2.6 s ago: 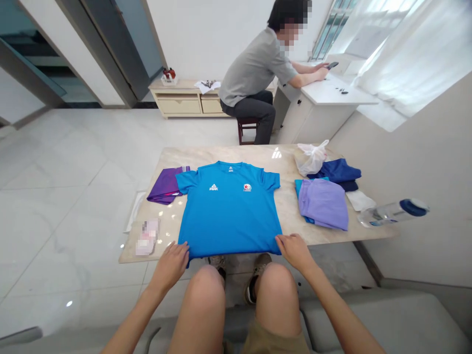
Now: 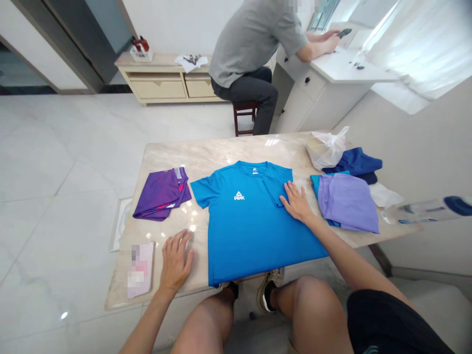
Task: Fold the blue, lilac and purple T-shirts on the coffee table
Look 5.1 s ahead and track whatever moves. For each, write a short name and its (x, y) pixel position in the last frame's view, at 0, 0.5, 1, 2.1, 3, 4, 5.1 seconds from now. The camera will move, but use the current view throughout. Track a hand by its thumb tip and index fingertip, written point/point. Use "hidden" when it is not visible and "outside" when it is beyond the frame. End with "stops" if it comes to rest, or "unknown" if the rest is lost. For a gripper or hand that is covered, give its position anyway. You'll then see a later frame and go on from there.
blue T-shirt: (254, 218) (254, 216) hidden (253, 218) (250, 220) (250, 203) (255, 213)
right hand: (282, 198)/(285, 185) (305, 222)/(305, 210) (305, 229)/(309, 212) (301, 232)/(297, 217) (279, 156)/(282, 165) (301, 217)/(303, 211) (305, 230)/(299, 228)

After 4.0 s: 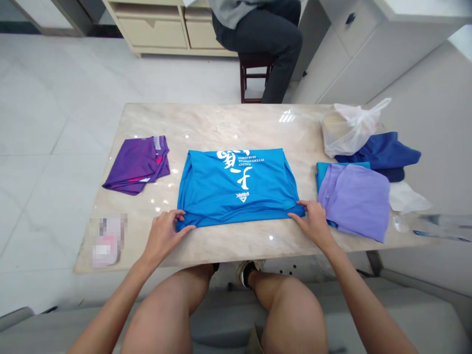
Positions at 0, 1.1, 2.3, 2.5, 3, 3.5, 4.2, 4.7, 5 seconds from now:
blue T-shirt: (237, 187) (239, 199) (238, 204) stops
left hand: (191, 221)/(186, 215) (202, 221)/(204, 218) (170, 329)/(183, 315) outside/(189, 350) outside outside outside outside/(178, 335) (228, 291)/(236, 280)
right hand: (291, 211)/(296, 203) (291, 227)/(285, 223) (289, 306)/(282, 285) (282, 315)/(282, 287) (289, 328)/(290, 289) (287, 325)/(290, 286) (283, 321)/(284, 289) (286, 323)/(288, 298) (293, 335)/(296, 311)

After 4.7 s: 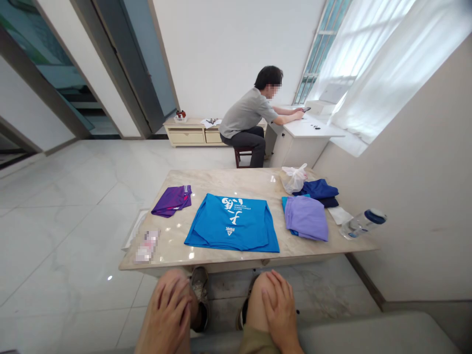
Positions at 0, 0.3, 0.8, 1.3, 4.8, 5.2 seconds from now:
blue T-shirt: (233, 222) (233, 222) (230, 222) (231, 229) (255, 323) outside
left hand: (186, 307)/(192, 299) (226, 261)/(231, 258) (261, 244)/(260, 241) (253, 254)/(254, 251) unknown
right hand: (265, 289)/(266, 274) (268, 293)/(269, 275) (282, 298)/(282, 280) (258, 225)/(259, 229) (311, 331)/(294, 326) outside

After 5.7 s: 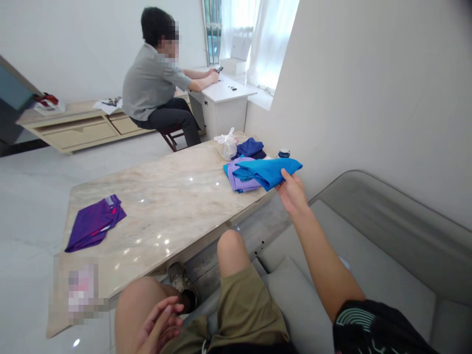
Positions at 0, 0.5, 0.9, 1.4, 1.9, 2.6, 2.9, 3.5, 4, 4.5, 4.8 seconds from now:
blue T-shirt: (267, 172) (245, 174) stops
purple T-shirt with pink stripes: (94, 222) (94, 222) (94, 222) (87, 224) (98, 228) (62, 281) (94, 336) (129, 229) (140, 268) outside (142, 214)
left hand: (173, 305)/(175, 300) (170, 310)/(170, 309) (144, 279)/(154, 282) (98, 243)/(99, 236) (87, 237)/(91, 235) outside unknown
right hand: (279, 169)/(279, 168) (259, 224)/(262, 227) (226, 250)/(228, 239) unknown

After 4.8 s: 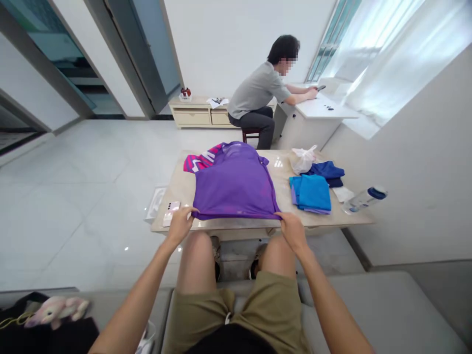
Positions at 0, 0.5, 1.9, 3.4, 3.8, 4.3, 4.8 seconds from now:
purple T-shirt with pink stripes: (233, 184) (242, 204) (246, 209) (230, 172) (230, 198) (236, 185) (234, 170)
left hand: (193, 216)/(199, 213) (202, 228)/(205, 228) (254, 236)/(259, 242) (195, 192)/(196, 196) (203, 214)/(200, 214) (221, 176)/(217, 170) (221, 166)/(218, 162)
right hand: (285, 218)/(274, 213) (279, 236)/(274, 231) (250, 256)/(258, 240) unknown

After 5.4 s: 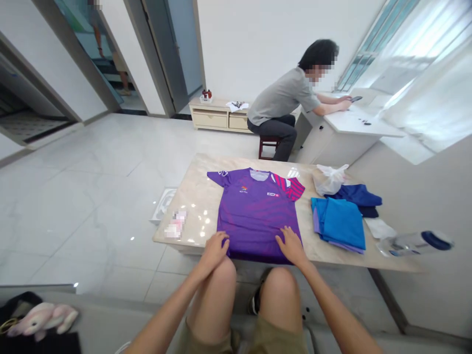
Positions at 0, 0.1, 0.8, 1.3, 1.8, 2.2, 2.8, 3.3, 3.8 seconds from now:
purple T-shirt with pink stripes: (257, 213) (259, 217) (259, 217) (259, 217) (259, 217) (259, 217) (259, 217) (259, 217) (260, 200)
left hand: (226, 241)/(229, 238) (223, 256)/(229, 249) (194, 299)/(196, 277) (193, 313)/(193, 288) (194, 311)/(192, 285) (190, 315)/(184, 290) (192, 334)/(184, 300) (207, 249)/(207, 242) (233, 210)/(232, 199)
right hand: (277, 237)/(277, 232) (279, 252)/(276, 246) (290, 311)/(298, 285) (290, 306)/(285, 295) (291, 305)/(286, 293) (287, 306)/(297, 282) outside/(299, 324) (307, 290)/(300, 278) (282, 223)/(287, 212)

